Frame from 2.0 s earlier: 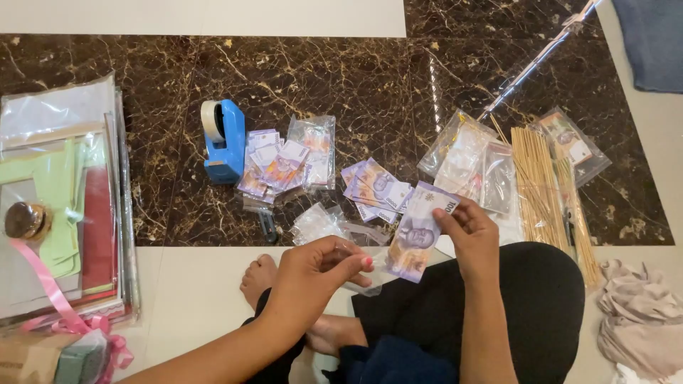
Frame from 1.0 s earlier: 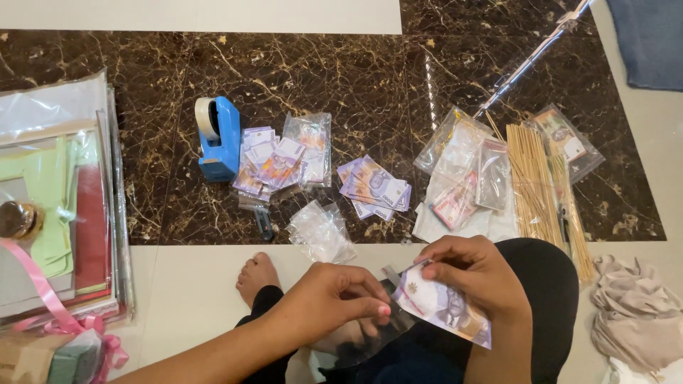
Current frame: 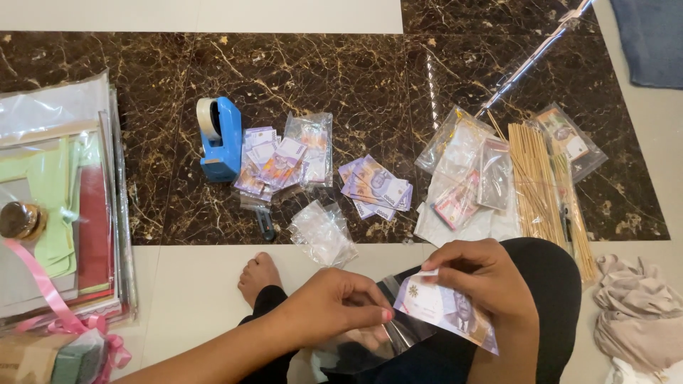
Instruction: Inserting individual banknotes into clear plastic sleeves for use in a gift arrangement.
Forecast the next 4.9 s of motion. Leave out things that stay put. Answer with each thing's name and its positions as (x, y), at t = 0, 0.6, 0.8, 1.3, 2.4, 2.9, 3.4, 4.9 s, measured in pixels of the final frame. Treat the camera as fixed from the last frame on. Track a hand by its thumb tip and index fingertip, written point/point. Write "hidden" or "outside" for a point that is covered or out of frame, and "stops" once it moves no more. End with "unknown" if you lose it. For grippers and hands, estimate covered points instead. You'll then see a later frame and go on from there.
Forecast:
purple 10000 banknote: (448, 311) (448, 318) (445, 324) (442, 323) (430, 332) (423, 320) (425, 299) (375, 225)
clear plastic sleeve: (361, 335) (361, 336) (356, 340) (353, 338) (346, 329) (338, 324) (348, 322) (317, 210)
left hand: (390, 314)/(390, 321) (391, 320)/(392, 325) (390, 319)/(384, 328) (385, 317)/(381, 326) (380, 318)/(374, 312) (378, 316)/(363, 315) (380, 306)/(359, 308) (354, 229)/(337, 258)
right hand: (429, 276)/(427, 270) (426, 282)/(419, 278) (412, 294)/(406, 277) (413, 293)/(410, 277) (397, 309)/(386, 279) (422, 316)/(410, 280) (459, 280)/(455, 278) (411, 241)/(418, 235)

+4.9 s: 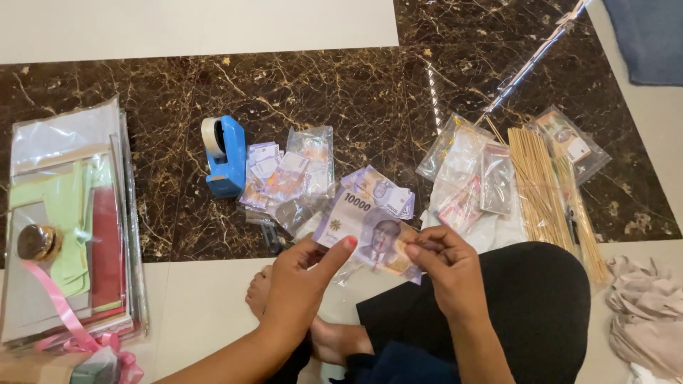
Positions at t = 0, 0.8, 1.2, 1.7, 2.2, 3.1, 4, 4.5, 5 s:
purple 10000 banknote: (371, 235) (361, 239) (358, 236) (358, 236) (359, 238) (370, 241) (371, 249) stops
clear plastic sleeve: (315, 222) (312, 231) (309, 228) (311, 229) (308, 232) (333, 228) (345, 239) (350, 241) (356, 247)
left hand: (350, 239)/(335, 268) (354, 246)/(309, 287) (366, 260)/(368, 271) (363, 256)/(370, 268) (366, 260)/(377, 284) (375, 267)/(358, 258) (355, 254)/(361, 242) (361, 258)/(367, 255) (351, 245)/(360, 239)
right hand: (409, 249)/(415, 243) (395, 249)/(404, 241) (398, 247)/(403, 235) (391, 251)/(384, 242) (390, 257)/(389, 241) (388, 253)/(386, 238) (389, 252)/(399, 251) (390, 251)/(394, 243) (387, 255)/(396, 255)

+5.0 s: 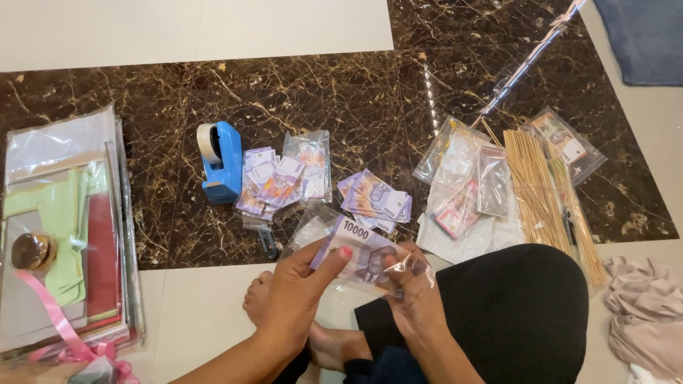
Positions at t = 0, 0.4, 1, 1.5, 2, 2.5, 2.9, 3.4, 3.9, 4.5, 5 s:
purple 10000 banknote: (365, 256) (361, 257) (362, 262) (354, 259) (354, 263) (352, 261) (343, 254) (340, 252) (338, 245) (368, 245) (342, 220)
clear plastic sleeve: (352, 252) (356, 256) (362, 262) (362, 263) (363, 266) (361, 265) (355, 259) (352, 256) (347, 249) (372, 248) (344, 222)
left hand: (346, 251)/(356, 244) (340, 246)/(354, 243) (349, 253)/(359, 248) (348, 251)/(357, 253) (355, 258)/(364, 253) (358, 260)/(366, 259) (345, 251)/(346, 238) (338, 245)/(338, 245) (319, 236)/(317, 256) (309, 239)/(327, 232) (315, 273)/(328, 276)
right hand: (383, 260)/(393, 260) (384, 259)/(373, 255) (386, 259)/(397, 266) (381, 266)/(387, 254) (383, 266)/(395, 268) (385, 267)/(399, 268) (386, 258)/(384, 254) (387, 254)/(383, 243) (416, 249)/(406, 225) (417, 251)/(418, 232) (376, 236)/(376, 226)

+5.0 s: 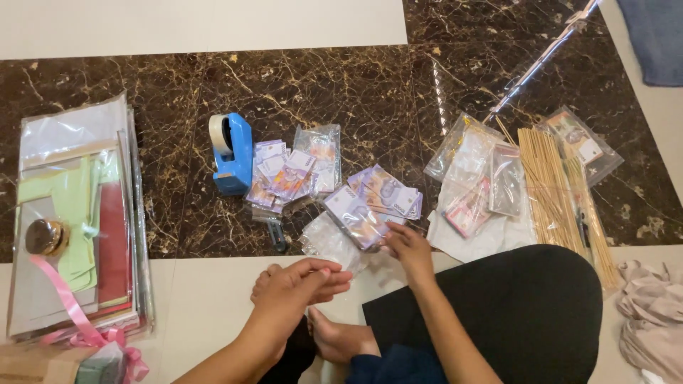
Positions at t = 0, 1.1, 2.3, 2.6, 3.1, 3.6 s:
purple 10000 banknote: (355, 217) (272, 177) stops
clear plastic sleeve: (357, 219) (272, 181) stops
bunch of empty clear sleeves: (326, 240) (326, 240) (326, 233) (319, 227) (319, 230) (315, 247)
left hand: (328, 269)/(340, 272) (325, 289)/(342, 294) (297, 265)/(300, 255) (305, 267)/(300, 256) (314, 271)/(304, 243) (307, 275)/(323, 250)
right hand: (387, 234)/(387, 224) (283, 213)/(286, 185) (347, 243)/(347, 245) (343, 248)/(345, 247) (333, 275)/(329, 258) (334, 282)/(325, 274)

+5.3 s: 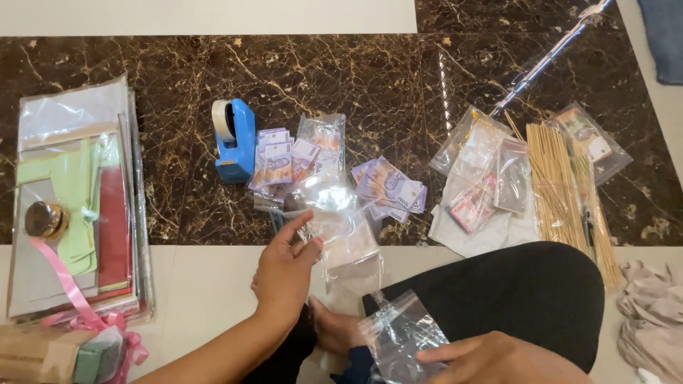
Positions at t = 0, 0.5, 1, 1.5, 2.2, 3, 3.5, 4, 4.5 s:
bunch of empty clear sleeves: (336, 226) (357, 222) (342, 224) (338, 214) stops
clear plastic sleeve: (406, 339) (440, 345) (542, 370) (443, 236) (402, 242) (410, 267) (399, 253) (410, 236) (401, 190)
left hand: (316, 241)/(313, 216) (342, 241)/(337, 213) (315, 240)/(314, 220) (332, 259)/(317, 229) (381, 281)/(371, 286) (382, 289)/(359, 299) (368, 269)/(346, 280) (369, 276)/(349, 289) (358, 253)/(349, 268)
right hand: outside outside (330, 293)/(312, 295) (462, 226)/(440, 212) (454, 230)/(498, 200) (451, 240)/(449, 233) (457, 251)/(452, 243) (402, 267)/(407, 246) (384, 285)/(394, 279)

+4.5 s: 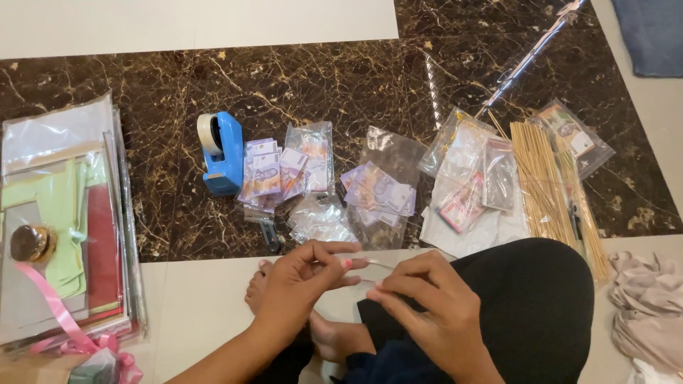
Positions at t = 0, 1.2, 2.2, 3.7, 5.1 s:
clear plastic sleeve: (382, 197) (310, 211) (371, 192) (348, 209) (317, 205)
left hand: (343, 262)/(335, 277) (311, 244)/(312, 223) (352, 280)/(361, 234) (342, 260)/(341, 260) (344, 264)/(343, 262)
right hand: (369, 293)/(378, 286) (477, 237)/(482, 228) (366, 265)/(374, 240) (353, 259)/(354, 258) (354, 266)/(352, 256)

